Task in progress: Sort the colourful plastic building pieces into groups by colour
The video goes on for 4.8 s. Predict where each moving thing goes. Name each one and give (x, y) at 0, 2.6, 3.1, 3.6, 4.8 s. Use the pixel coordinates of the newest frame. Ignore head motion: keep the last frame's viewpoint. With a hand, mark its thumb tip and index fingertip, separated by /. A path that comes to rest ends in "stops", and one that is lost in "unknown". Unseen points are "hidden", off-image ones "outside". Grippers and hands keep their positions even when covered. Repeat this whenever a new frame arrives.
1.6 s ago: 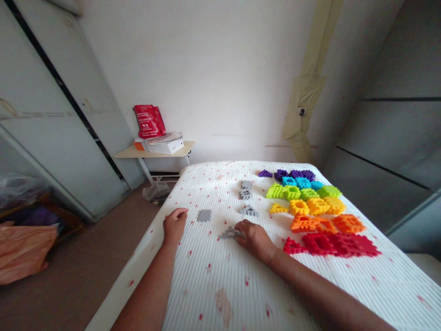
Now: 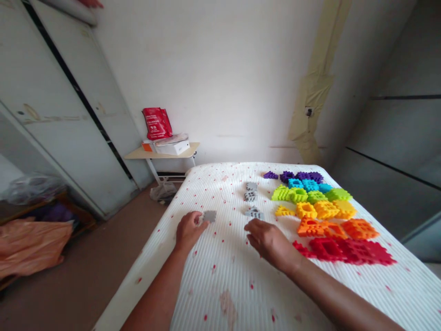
grey solid square building piece: (209, 216) (259, 186) (259, 186) (259, 186) hidden
right hand: (251, 235)/(249, 241) (297, 306)/(307, 312) outside outside (317, 173)/(316, 170)

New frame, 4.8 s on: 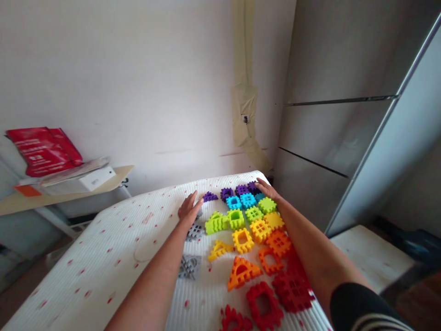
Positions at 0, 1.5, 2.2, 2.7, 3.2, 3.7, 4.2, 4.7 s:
pile of colourful plastic building pieces: (252, 239) (210, 290) outside outside (229, 311) (219, 324) outside outside
left hand: (201, 200)/(197, 192) (173, 209)/(185, 208) (150, 241)/(159, 220) outside/(169, 285) outside/(157, 325) outside/(167, 298) outside/(175, 286) (182, 291)/(176, 248)
right hand: (255, 184)/(255, 179) (203, 217)/(200, 199) (190, 226)/(193, 198) (223, 244)/(218, 228) (259, 226)/(260, 215) (228, 236)/(227, 239) (204, 253)/(203, 243) (186, 233)/(183, 228)

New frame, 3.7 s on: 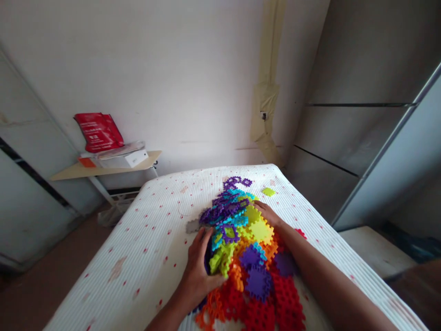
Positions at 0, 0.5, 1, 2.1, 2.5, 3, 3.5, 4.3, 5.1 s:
pile of colourful plastic building pieces: (243, 253) (239, 254) (235, 255) (233, 251) (222, 253) (220, 251) (224, 254) (216, 247) (217, 253)
left hand: (219, 272)/(210, 232) (224, 254)/(215, 226) (230, 218)/(220, 200) (226, 198)/(221, 192) (223, 207)/(224, 202) (226, 204)/(226, 199) (239, 222)/(241, 214) (184, 218)/(177, 212) (195, 197)/(198, 196)
right hand: (249, 203)/(247, 208) (235, 209)/(232, 205) (230, 189)/(224, 189) (268, 310)/(270, 250) (241, 277)/(243, 229) (227, 240)/(231, 213) (249, 226)/(241, 212) (226, 185)/(232, 177) (200, 201)/(197, 200)

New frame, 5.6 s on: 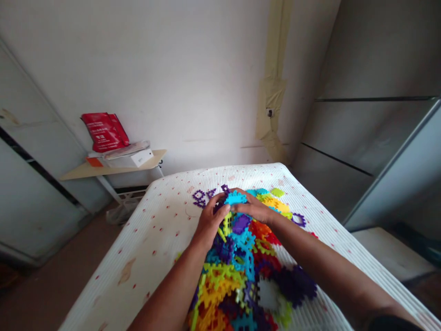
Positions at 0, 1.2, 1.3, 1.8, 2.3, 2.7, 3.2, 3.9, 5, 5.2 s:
pile of colourful plastic building pieces: (238, 262) (244, 264) (243, 265) (245, 265) (244, 262) (248, 269) (255, 271) (245, 270) (233, 254) (240, 255)
left hand: (228, 205)/(226, 194) (207, 320)/(193, 282) (216, 325)/(198, 278) (218, 280)/(203, 251) (222, 243)/(214, 224) (226, 243)/(217, 216) (222, 291)/(248, 253) outside/(219, 315) (237, 263)/(226, 230) (255, 258)/(242, 223)
right hand: (232, 209)/(228, 199) (251, 198)/(250, 196) (244, 204)/(244, 201) (238, 220)/(234, 211) (233, 224)/(228, 213) (238, 205)/(243, 212) (280, 246)/(275, 233) outside/(300, 309) (238, 231)/(236, 203) (260, 218)/(259, 199)

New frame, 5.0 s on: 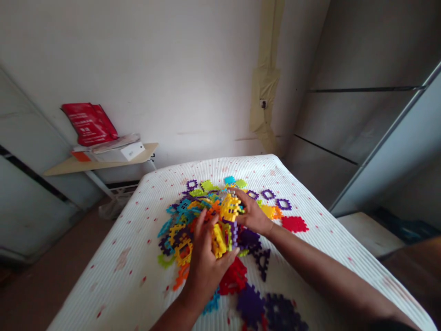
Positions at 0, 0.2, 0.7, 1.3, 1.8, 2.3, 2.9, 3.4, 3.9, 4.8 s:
pile of colourful plastic building pieces: (224, 237) (232, 239) (228, 239) (217, 242) (218, 245) (217, 246) (210, 240) (205, 242) (206, 237) (209, 231)
left hand: (229, 245)/(218, 216) (245, 240)/(233, 209) (194, 201)/(191, 193) (191, 222)/(190, 213) (189, 237)/(195, 226) (186, 296)/(177, 252) (197, 268)/(186, 233) (205, 262)/(196, 234) (183, 248)/(187, 234) (199, 182)/(199, 177)
right hand: (230, 217)/(227, 191) (251, 205)/(251, 188) (278, 217)/(280, 205) (232, 208)/(234, 196) (224, 199)/(222, 187) outside/(242, 317) (238, 243)/(235, 211) (204, 218)/(194, 199) (252, 196)/(250, 186) (222, 179)/(221, 177)

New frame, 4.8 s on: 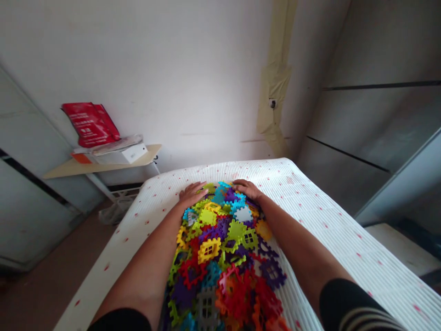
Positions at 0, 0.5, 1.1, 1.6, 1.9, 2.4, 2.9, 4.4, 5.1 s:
pile of colourful plastic building pieces: (220, 250) (209, 268) (198, 282) (199, 279) (202, 285) (199, 295) (196, 310) (186, 314) (193, 306)
left hand: (208, 190)/(206, 184) (188, 200)/(196, 204) (164, 202)/(178, 206) (150, 217)/(156, 216) (134, 251)/(143, 238) (144, 247)/(151, 241) (127, 257)/(138, 247) (123, 266)/(138, 255) (124, 261)/(138, 250)
right hand: (234, 187)/(232, 184) (207, 203)/(202, 200) (176, 248)/(169, 235) (279, 200)/(276, 196) (245, 210)/(241, 206) (228, 210)/(227, 208) (236, 211)/(232, 205) outside outside/(245, 284)

